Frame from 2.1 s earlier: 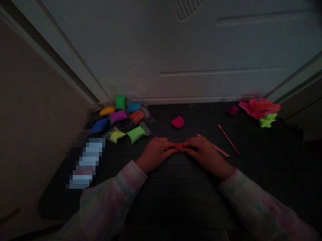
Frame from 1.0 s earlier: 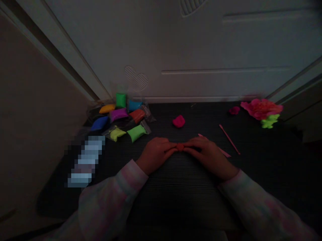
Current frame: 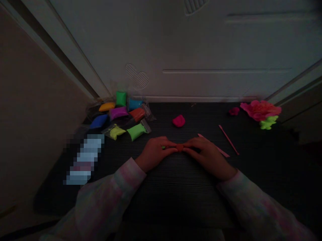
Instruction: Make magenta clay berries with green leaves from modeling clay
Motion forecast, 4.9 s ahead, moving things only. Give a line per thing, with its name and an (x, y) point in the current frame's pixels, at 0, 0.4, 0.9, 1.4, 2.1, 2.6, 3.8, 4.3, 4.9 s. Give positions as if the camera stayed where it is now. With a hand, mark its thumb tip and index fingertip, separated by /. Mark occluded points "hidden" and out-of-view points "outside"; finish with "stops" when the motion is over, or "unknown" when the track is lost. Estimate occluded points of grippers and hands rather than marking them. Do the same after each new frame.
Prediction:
orange-red clay ball: (180, 147) (180, 148) (182, 143) (183, 142) (182, 145) (180, 142) (177, 138) (179, 144) (180, 143)
small light green clay piece: (164, 147) (162, 145) hidden hidden (162, 131) stops
left hand: (177, 151)/(179, 147) (174, 149)/(175, 142) (166, 139)/(170, 130) (173, 144)/(175, 135) (178, 148)/(181, 142) (177, 144)/(178, 139) (178, 142)/(174, 138) (175, 147)/(180, 142) (181, 141)/(179, 143)
right hand: (184, 150)/(180, 150) (183, 152)/(182, 146) (183, 149)/(182, 142) (183, 149)/(183, 141) (184, 151)/(181, 143) (181, 146)/(180, 142) (181, 139)/(177, 138) (180, 149)/(177, 139) (181, 148)/(178, 142)

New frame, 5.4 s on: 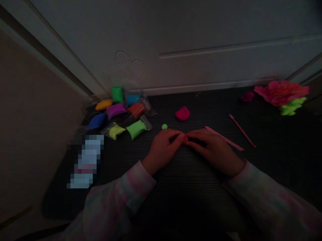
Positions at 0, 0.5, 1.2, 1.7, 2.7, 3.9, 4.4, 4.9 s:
left hand: (185, 138)/(186, 138) (183, 147)/(185, 138) (181, 143)/(183, 140) (179, 144)/(181, 137) (167, 124)/(165, 116) unknown
right hand: (188, 143)/(183, 139) (189, 145)/(183, 141) (189, 143)/(186, 143) (189, 144)/(186, 143) (192, 127)/(187, 123) unknown

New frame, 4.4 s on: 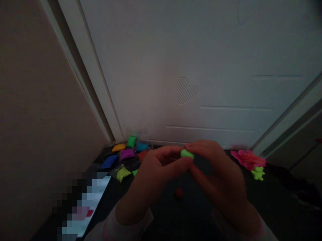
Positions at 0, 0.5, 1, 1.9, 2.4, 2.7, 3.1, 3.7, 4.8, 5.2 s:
orange-red clay ball: (179, 193) (179, 193) (179, 193) (179, 193) (179, 193) (179, 193) (179, 193) (179, 193) (187, 168) (193, 170)
small light green clay piece: (187, 155) (194, 166) (195, 167) (191, 163) (187, 159) (189, 159) (187, 163) (192, 164) (205, 149) (206, 157)
left hand: (191, 160)/(193, 154) (203, 172)/(200, 164) (205, 175)/(203, 166) (201, 171)/(199, 163) (195, 165)/(195, 159) (191, 166)/(191, 149) (189, 170)/(191, 158) (186, 163)/(183, 139) (192, 176)/(191, 169) (201, 182)/(201, 172)
right hand: (188, 162)/(186, 152) (188, 169)/(191, 162) (190, 171)/(189, 163) (191, 170)/(188, 161) (191, 167)/(189, 158) (191, 168)/(191, 154) (193, 174)/(188, 159) (193, 177)/(189, 160) (208, 156)/(204, 141) (210, 161)/(206, 146)

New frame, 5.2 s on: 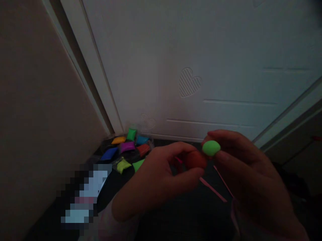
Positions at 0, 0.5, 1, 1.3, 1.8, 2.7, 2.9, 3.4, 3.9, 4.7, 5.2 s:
orange-red clay ball: (196, 161) (195, 159) (195, 151) (195, 149) (195, 150) (197, 150) (195, 147) (189, 143) (189, 140) stops
small light green clay piece: (211, 148) (209, 150) (201, 141) (201, 139) (202, 140) (204, 139) (209, 135) stops
left hand: (205, 173)/(204, 163) (205, 169)/(205, 158) (200, 159)/(201, 156) (195, 148)/(202, 150) (196, 151)/(200, 152) (197, 153)/(202, 149) (195, 152)/(199, 140) (193, 150)/(191, 137) (193, 147)/(190, 133) (193, 146)/(193, 134) (186, 141)/(190, 131)
right hand: (214, 153)/(211, 138) (212, 157)/(210, 143) (208, 144)/(199, 135) (206, 141)/(200, 134) (207, 141)/(201, 135) (209, 141)/(205, 133) (214, 137)/(211, 129) (213, 137)/(211, 130) (215, 137)/(211, 130) (215, 137)/(211, 130) (212, 139)/(209, 132)

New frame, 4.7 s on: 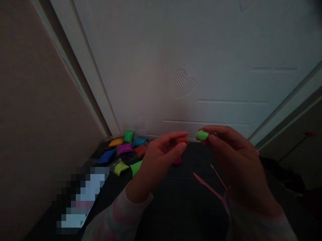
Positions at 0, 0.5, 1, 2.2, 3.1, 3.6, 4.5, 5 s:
orange-red clay ball: (182, 141) (183, 140) (177, 138) (187, 142) (190, 144) (189, 144) (179, 135) (185, 151)
small light green clay piece: (203, 135) (203, 136) (195, 137) (198, 134) (197, 136) (196, 136) (180, 123) (197, 135)
left hand: (186, 146)/(187, 134) (180, 141)/(183, 131) (175, 137)/(179, 133) (189, 148)/(191, 137) (192, 152)/(190, 140) (192, 152)/(189, 139) (179, 141)/(178, 127) (188, 159)/(186, 146)
right hand: (208, 137)/(204, 130) (205, 139)/(202, 132) (196, 140)/(198, 133) (201, 139)/(201, 131) (199, 140)/(198, 133) (198, 140)/(198, 131) (203, 136)/(199, 126) (195, 136)/(192, 130)

